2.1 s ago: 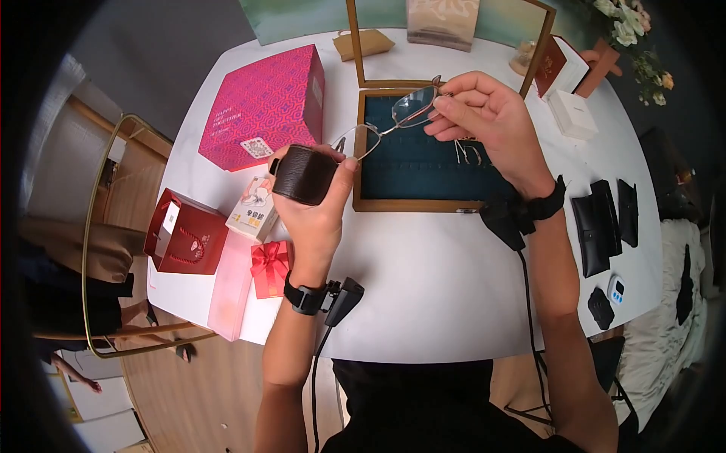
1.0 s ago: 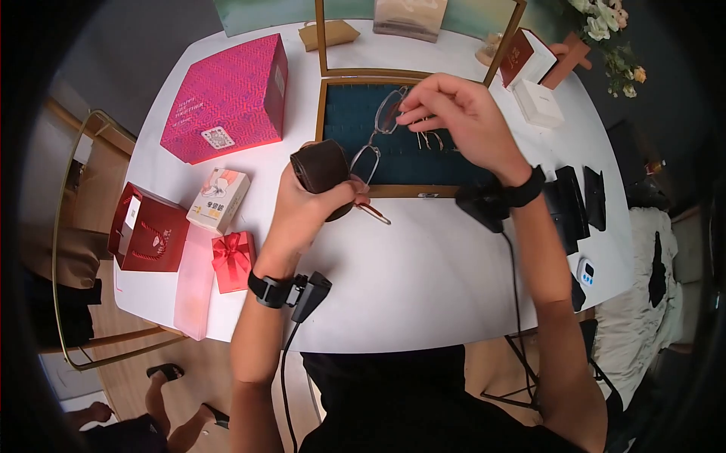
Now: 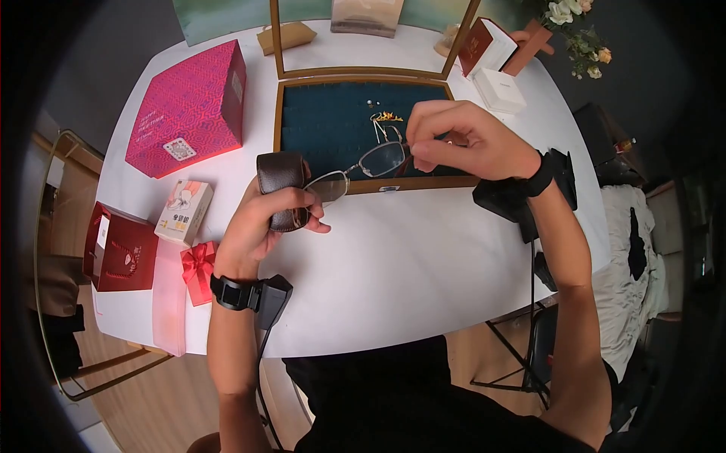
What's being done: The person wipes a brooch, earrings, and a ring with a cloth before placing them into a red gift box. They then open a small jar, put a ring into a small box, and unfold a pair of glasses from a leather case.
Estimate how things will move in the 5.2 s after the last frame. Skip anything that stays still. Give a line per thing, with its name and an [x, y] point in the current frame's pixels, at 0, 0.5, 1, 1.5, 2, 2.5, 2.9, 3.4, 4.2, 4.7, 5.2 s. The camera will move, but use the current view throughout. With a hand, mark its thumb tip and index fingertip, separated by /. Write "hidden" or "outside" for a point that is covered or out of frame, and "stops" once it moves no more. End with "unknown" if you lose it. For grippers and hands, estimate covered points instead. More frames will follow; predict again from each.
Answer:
folding metal-framed glasses: [354, 170] [342, 156] [340, 153] [330, 153] [347, 158] [393, 202] [435, 218] [412, 235] [383, 254] [348, 136] [330, 57]
small dark brown leather glasses case: [284, 188] [283, 184] [284, 182] [281, 182] [287, 184] [310, 201] [327, 244] [319, 260] stops
left hand: [302, 196]/[312, 168] [303, 185]/[308, 167] [306, 179]/[306, 176] [310, 184]/[305, 175] [311, 185]/[309, 177] [330, 189]/[335, 187] [344, 249]/[322, 228] [344, 248]/[328, 211] [307, 259]/[297, 230] [241, 154]/[261, 121] [227, 67]/[253, 53]
right hand: [423, 152]/[428, 158] [487, 99]/[437, 117] [329, 202]/[316, 192] [382, 188]/[378, 180] [459, 170]/[455, 149] [444, 173]/[436, 157] [480, 182]/[472, 170] [458, 197]/[450, 187] [447, 217]/[448, 202] [448, 124]/[420, 107] [425, 59]/[408, 51]

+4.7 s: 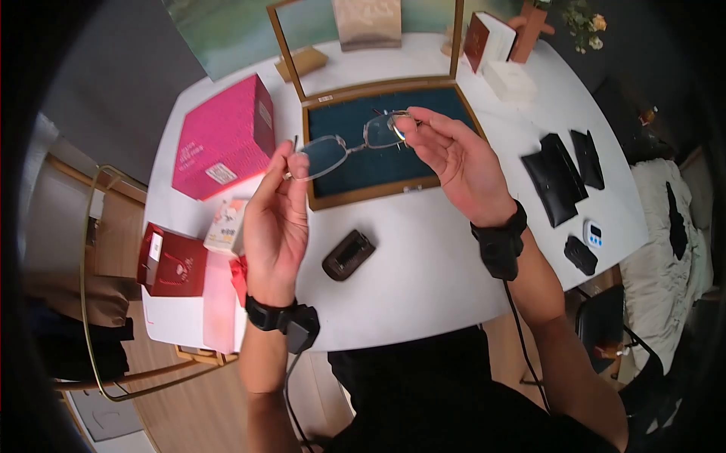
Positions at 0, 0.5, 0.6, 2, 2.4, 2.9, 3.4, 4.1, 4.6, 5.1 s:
folding metal-framed glasses: [355, 146] [326, 85] [322, 79] [325, 55] [343, 74] [344, 71] [346, 107] [330, 115] [324, 114] [336, 119]
left hand: [271, 171]/[284, 143] [248, 105]/[267, 90] [237, 97]/[261, 81] [246, 89]/[266, 94] [248, 93]/[265, 98] [271, 95]/[278, 73] [288, 116]/[294, 94] [284, 105]/[277, 80] [296, 106]/[277, 74] [330, 129]/[321, 84]
right hand: [438, 121]/[413, 111] [402, 70]/[390, 65] [404, 66]/[394, 67] [416, 70]/[394, 49] [424, 64]/[408, 47] [414, 56]/[403, 47] [399, 71]/[394, 45] [387, 96]/[371, 92] [379, 90]/[364, 87] [374, 98]/[360, 97]

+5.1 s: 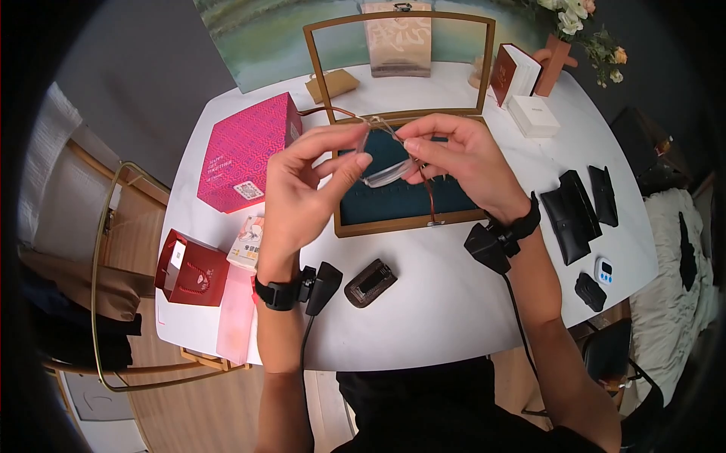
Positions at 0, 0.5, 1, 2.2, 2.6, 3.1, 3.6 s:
folding metal-framed glasses: [374, 159] [374, 157] [378, 156] [404, 135] [389, 156] [387, 176] [425, 170]
left hand: [368, 169]/[361, 123] [382, 189]/[375, 136] [380, 171]/[371, 135] [370, 158]/[356, 152] [372, 160]/[389, 164] [337, 156]/[339, 152] [399, 200]/[381, 193]
right hand: [411, 142]/[397, 138] [406, 149]/[388, 127] [400, 187]/[381, 135] [415, 143]/[402, 114] [402, 155]/[380, 130] [393, 200]/[382, 170] [422, 187]/[412, 155]

